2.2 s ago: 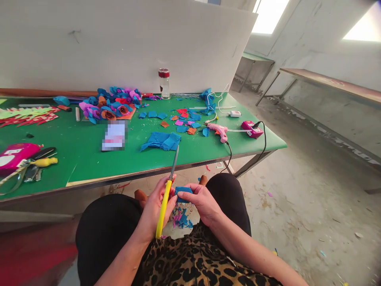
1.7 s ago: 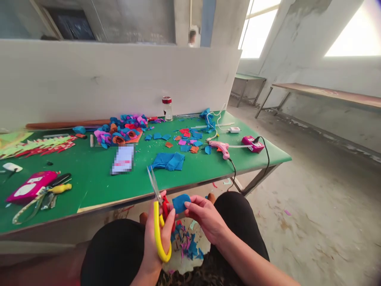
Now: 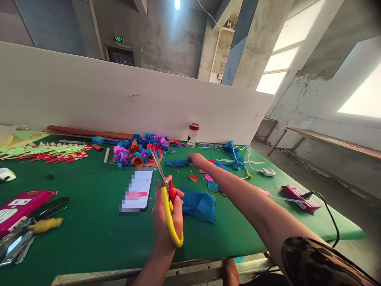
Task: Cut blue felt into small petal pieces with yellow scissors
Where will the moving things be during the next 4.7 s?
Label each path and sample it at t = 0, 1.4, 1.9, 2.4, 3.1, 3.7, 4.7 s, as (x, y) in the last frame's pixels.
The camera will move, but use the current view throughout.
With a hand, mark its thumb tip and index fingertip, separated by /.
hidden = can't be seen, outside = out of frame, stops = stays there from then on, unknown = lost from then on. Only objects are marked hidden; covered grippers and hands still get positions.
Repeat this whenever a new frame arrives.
yellow and red handled scissors: (167, 195) (137, 200) (118, 204) (88, 210) stops
large blue felt sheet: (199, 205) (199, 206) (201, 204) (197, 200) (204, 200) (204, 209) (216, 205)
left hand: (180, 195)/(172, 180) (160, 211)/(154, 190) unknown
right hand: (191, 166)/(187, 162) (212, 207)/(218, 208) (219, 209)/(217, 210) (214, 206)/(212, 206) (216, 194)/(215, 196) (214, 202)/(207, 193) (228, 186)/(226, 190)

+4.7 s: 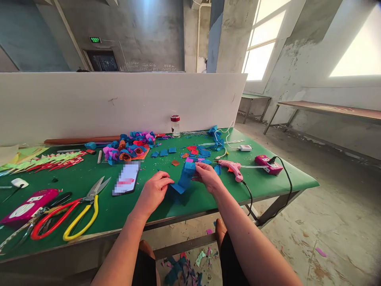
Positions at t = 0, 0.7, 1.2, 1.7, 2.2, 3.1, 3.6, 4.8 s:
large blue felt sheet: (183, 181) (178, 177) (178, 172) (184, 169) (179, 189) (171, 176) (175, 182) (175, 187)
left hand: (167, 183)/(176, 184) (157, 180)/(163, 180) (151, 180)/(158, 182) (164, 176)/(171, 178) (176, 182)/(174, 174) (163, 183)/(161, 167) (168, 176)/(167, 176) (168, 176)/(169, 173)
right hand: (191, 165)/(191, 168) (203, 158)/(207, 160) (211, 157)/(216, 158) (190, 162)/(195, 167) (184, 163)/(180, 166) (184, 174)/(175, 172) (179, 176)/(181, 173) (180, 175)/(180, 174)

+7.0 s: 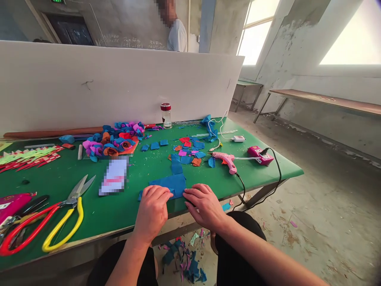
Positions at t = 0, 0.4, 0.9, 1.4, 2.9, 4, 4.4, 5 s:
small blue felt square: hidden hidden hidden hidden (153, 148) (175, 183) hidden hidden
left hand: (165, 197)/(176, 196) (165, 201)/(177, 198) (166, 200)/(174, 202) (165, 202)/(175, 199) (170, 206)/(174, 203) (148, 192)/(159, 188) (164, 201)/(177, 191) (171, 200)/(178, 194)
right hand: (186, 203)/(179, 197) (185, 206)/(177, 197) (182, 208)/(176, 196) (166, 140)/(164, 141) (156, 142)/(155, 143) (182, 186)/(182, 188) (182, 189)/(181, 190) (183, 191)/(183, 193)

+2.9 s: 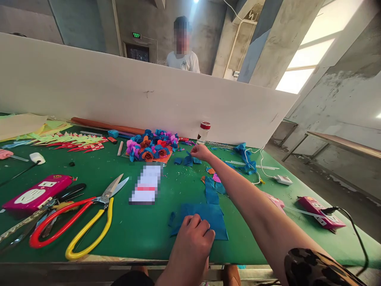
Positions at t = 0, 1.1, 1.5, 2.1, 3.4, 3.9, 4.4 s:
large blue felt sheet: (202, 220) (210, 219) (209, 214) (210, 213) (227, 272) (228, 270) (230, 269)
small blue felt square: (188, 160) (217, 212) hidden hidden outside stops
left hand: (205, 240)/(212, 238) (192, 215)/(203, 214) (206, 233)/(222, 225) (213, 235)/(221, 230) outside outside outside
right hand: (193, 155)/(191, 156) (227, 220)/(224, 222) (223, 223)/(220, 223) (227, 227)/(224, 230) outside outside outside

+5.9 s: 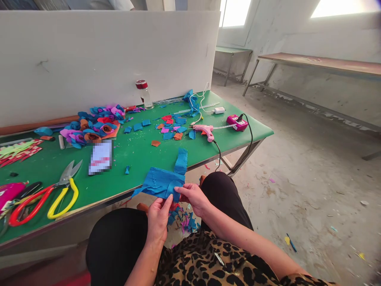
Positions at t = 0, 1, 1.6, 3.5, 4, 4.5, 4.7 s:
yellow and red handled scissors: (61, 184) (61, 184) (61, 184) (61, 186) (97, 210) (143, 241) (152, 240)
left hand: (175, 195)/(174, 199) (177, 197)/(174, 196) (176, 196)/(173, 198) (74, 188)/(50, 196) unknown

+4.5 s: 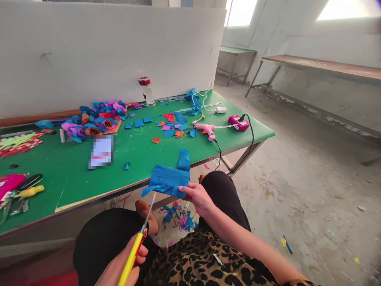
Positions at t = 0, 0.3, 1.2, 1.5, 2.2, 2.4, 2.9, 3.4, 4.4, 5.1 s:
yellow and red handled scissors: (141, 236) (149, 236) (46, 179) (48, 181) (52, 174) stops
large blue felt sheet: (170, 180) (169, 180) (151, 154) (130, 134) (147, 150) stops
small blue felt square: (180, 187) (180, 187) hidden hidden (161, 158) (161, 158) (162, 157) (128, 143) (125, 149) (125, 149)
left hand: (143, 242)/(143, 237) (146, 238)/(142, 229) (56, 186)/(38, 183) (59, 185)/(47, 186) (152, 150)/(154, 150) (157, 153)/(159, 151) (156, 151)/(158, 153) (121, 136)/(123, 137) (118, 129)/(115, 129) (144, 121)/(142, 119)
right hand: (178, 187)/(180, 191) (178, 186)/(182, 190) (160, 152)/(165, 154) (145, 138)/(152, 138) (172, 128)/(173, 137) (171, 125)/(171, 134) (174, 123)/(174, 133) (173, 121)/(171, 129) (166, 123)/(164, 130) (170, 121)/(166, 129)

